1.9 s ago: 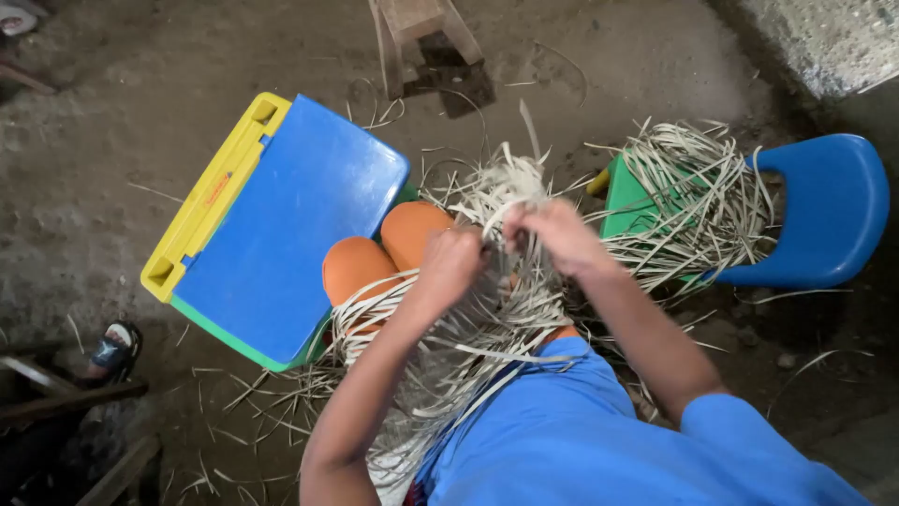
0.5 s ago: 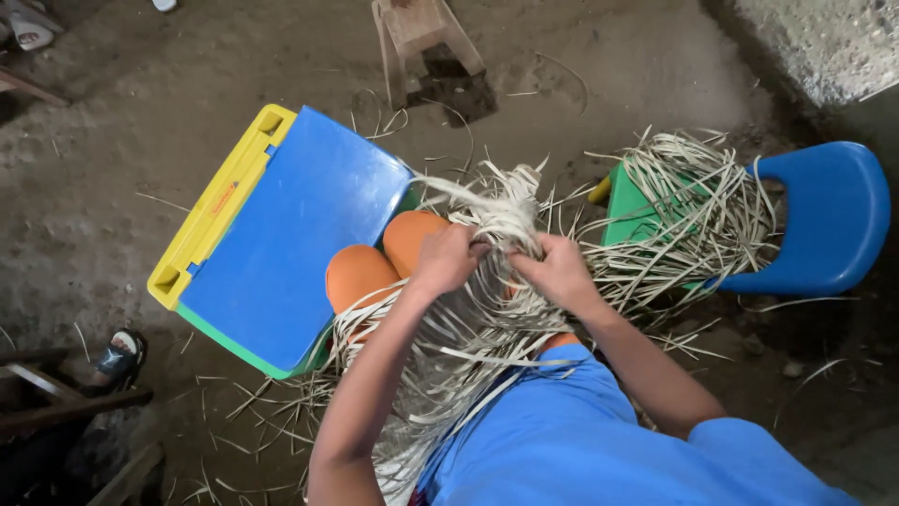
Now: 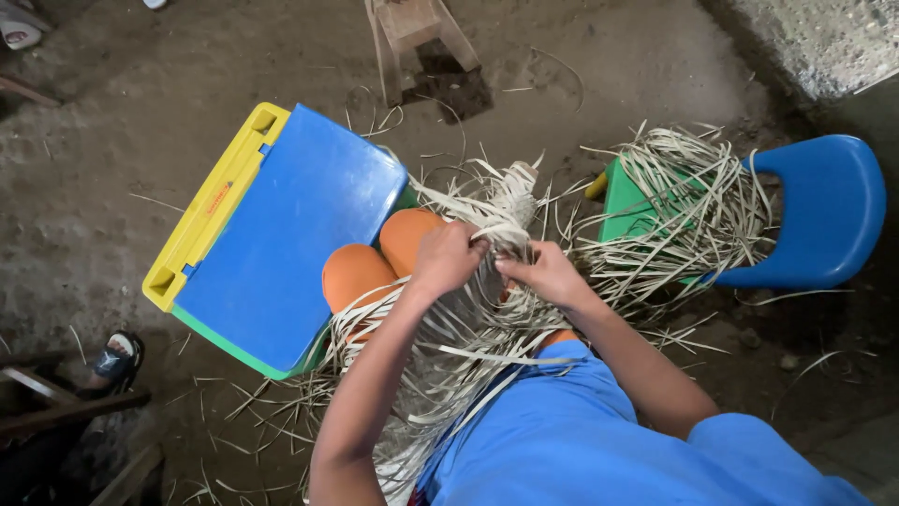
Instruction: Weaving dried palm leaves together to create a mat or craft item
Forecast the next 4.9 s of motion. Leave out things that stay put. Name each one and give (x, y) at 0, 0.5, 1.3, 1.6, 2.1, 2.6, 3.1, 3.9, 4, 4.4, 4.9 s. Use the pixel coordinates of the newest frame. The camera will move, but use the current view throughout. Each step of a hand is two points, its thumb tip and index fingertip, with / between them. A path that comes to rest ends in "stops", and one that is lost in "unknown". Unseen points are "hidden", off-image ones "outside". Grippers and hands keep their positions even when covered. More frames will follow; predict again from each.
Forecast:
right hand: (495, 271)/(499, 268) (506, 228)/(507, 219) (498, 229)/(499, 230) (509, 243)/(505, 230) (502, 264)/(508, 250) (507, 255)/(506, 261) (512, 243)/(507, 238) (510, 242)/(499, 241) (508, 246)/(499, 241) (498, 236)/(502, 225) (510, 266)/(510, 249)

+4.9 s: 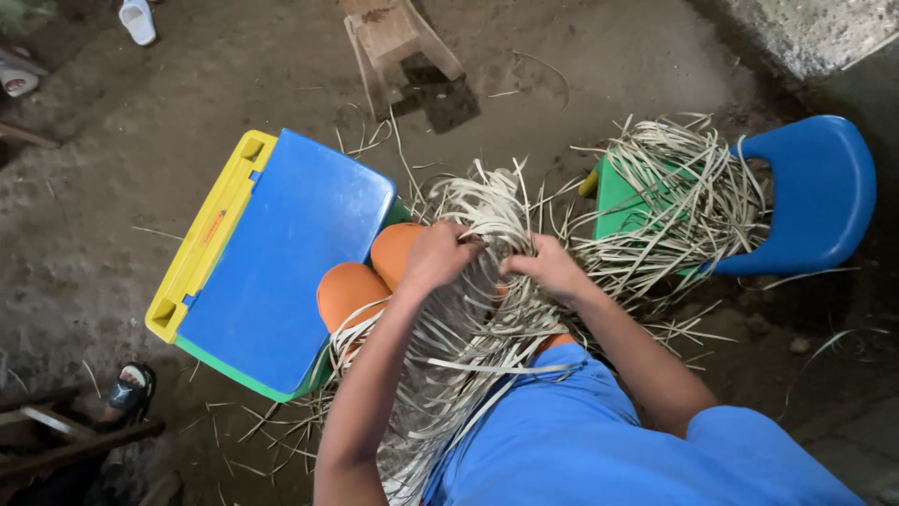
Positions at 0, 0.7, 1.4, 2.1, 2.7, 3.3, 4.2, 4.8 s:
woven palm leaf piece with loose strands: (449, 335) (449, 335) (441, 314) (462, 333) (454, 332) (455, 337) (461, 355) (459, 343)
right hand: (501, 272)/(500, 256) (516, 244)/(511, 223) (512, 253)/(510, 231) (536, 250)/(526, 256) (594, 265)/(599, 260) (549, 260)/(563, 270) (557, 249)/(555, 229) (539, 290)/(537, 208)

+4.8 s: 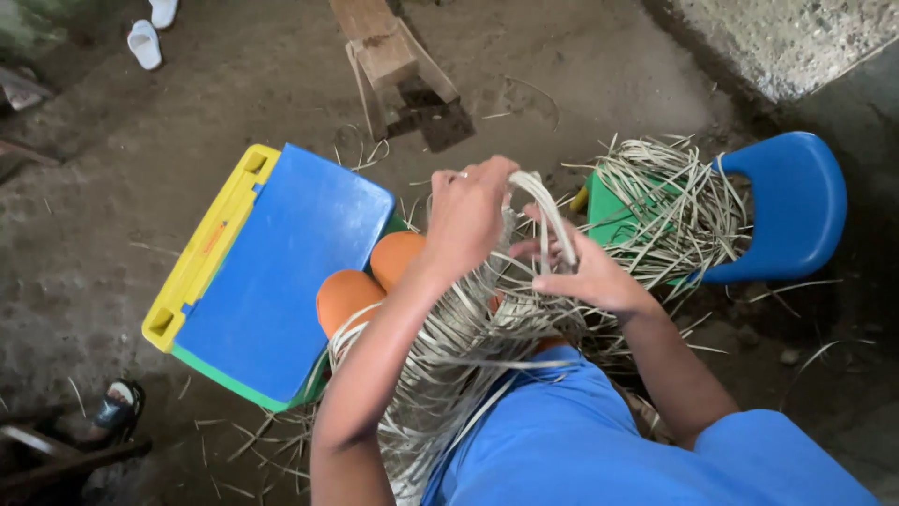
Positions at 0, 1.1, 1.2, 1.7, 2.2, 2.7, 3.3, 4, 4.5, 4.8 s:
woven palm leaf piece with loose strands: (452, 340) (445, 337) (443, 338) (455, 335) (451, 338) (441, 335) (447, 334) (446, 336) (435, 332) (435, 337)
left hand: (494, 183)/(510, 177) (335, 104)/(331, 104) (425, 164)/(418, 166) (562, 229)/(545, 235) (502, 190)/(506, 169) (355, 123)/(331, 107) (474, 229)/(466, 235) (486, 219)/(480, 221) (111, 225)/(124, 223) unknown
right hand: (529, 288)/(525, 211) (573, 257)/(563, 271) (565, 235)/(555, 254) (550, 242)/(537, 255) (544, 235)/(546, 251) (550, 219)/(539, 210) (496, 270)/(495, 261) (494, 245)/(491, 241) (493, 258)/(488, 257) (492, 239)/(480, 232)

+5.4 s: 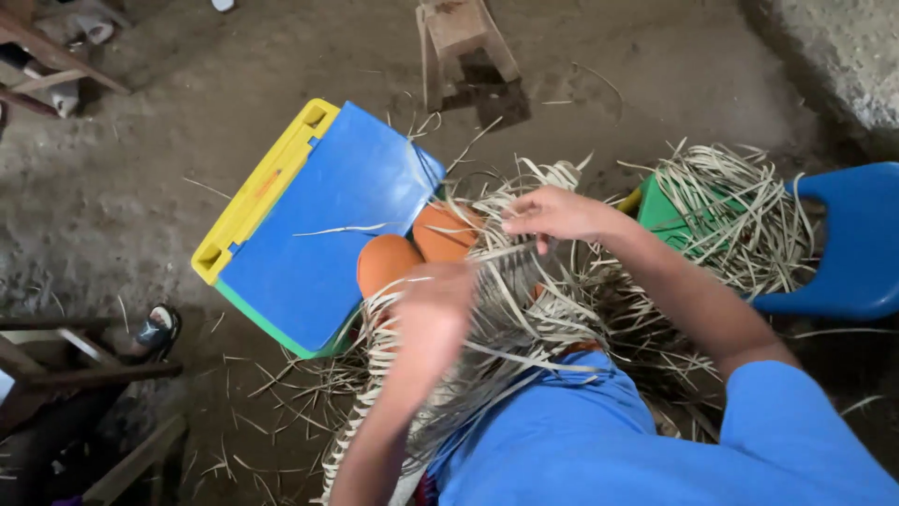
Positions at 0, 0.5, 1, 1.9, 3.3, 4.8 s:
left hand: (451, 275)/(464, 273) (521, 243)/(521, 239) (525, 253)/(514, 251) (164, 353)/(156, 346) (484, 250)/(485, 257) (490, 248)/(488, 253)
right hand: (507, 227)/(506, 215) (492, 198)/(483, 199) (577, 177)/(583, 156) (544, 243)/(542, 243) (494, 242)/(490, 237) (536, 243)/(527, 243)

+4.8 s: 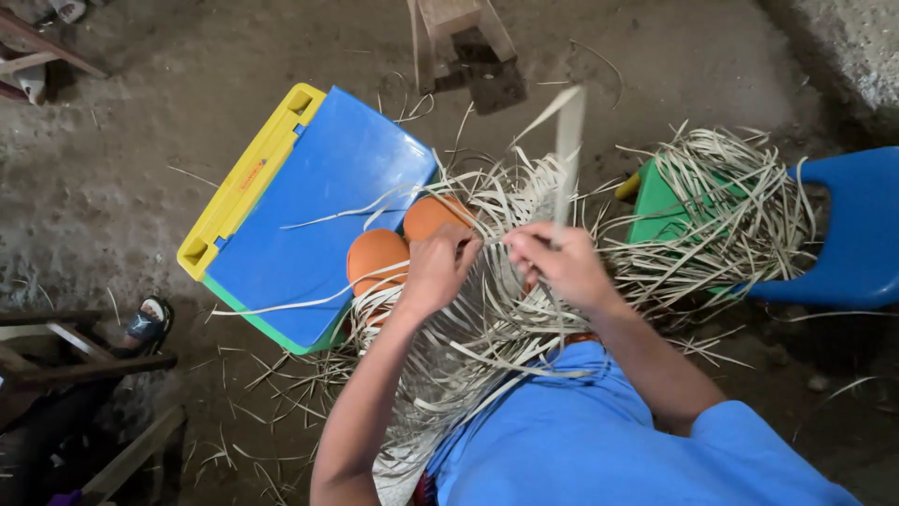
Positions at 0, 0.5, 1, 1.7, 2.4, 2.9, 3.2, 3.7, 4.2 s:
left hand: (474, 244)/(474, 249) (478, 246)/(477, 251) (476, 253)/(479, 255) (481, 248)/(477, 258) (488, 248)/(484, 251) (488, 246)/(488, 252) (488, 245)/(491, 252) (491, 249)/(489, 258) (490, 254)/(480, 261)
right hand: (521, 239)/(512, 239) (495, 260)/(494, 262) (506, 183)/(512, 203) (491, 228)/(497, 233) (502, 274)/(505, 265) (508, 264)/(504, 266) (507, 263)/(503, 264) (507, 265)/(505, 265) (506, 221)/(508, 230)

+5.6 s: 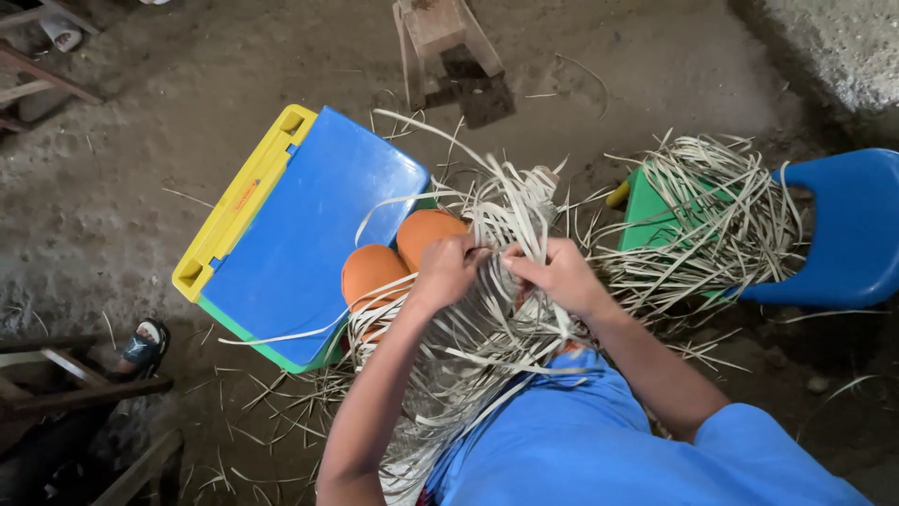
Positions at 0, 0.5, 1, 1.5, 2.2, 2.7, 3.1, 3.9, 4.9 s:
left hand: (490, 254)/(473, 266) (491, 254)/(478, 267) (489, 256)/(479, 265) (494, 255)/(475, 265) (501, 253)/(479, 263) (499, 251)/(478, 260) (497, 252)/(490, 254) (497, 257)/(474, 263) (507, 251)/(484, 251)
right hand: (506, 265)/(504, 260) (504, 272)/(502, 277) (509, 255)/(511, 267) (500, 239)/(513, 251) (501, 275)/(509, 269) (507, 275)/(537, 301) (508, 276)/(511, 289) (502, 243)/(516, 248) (533, 268)/(522, 253)

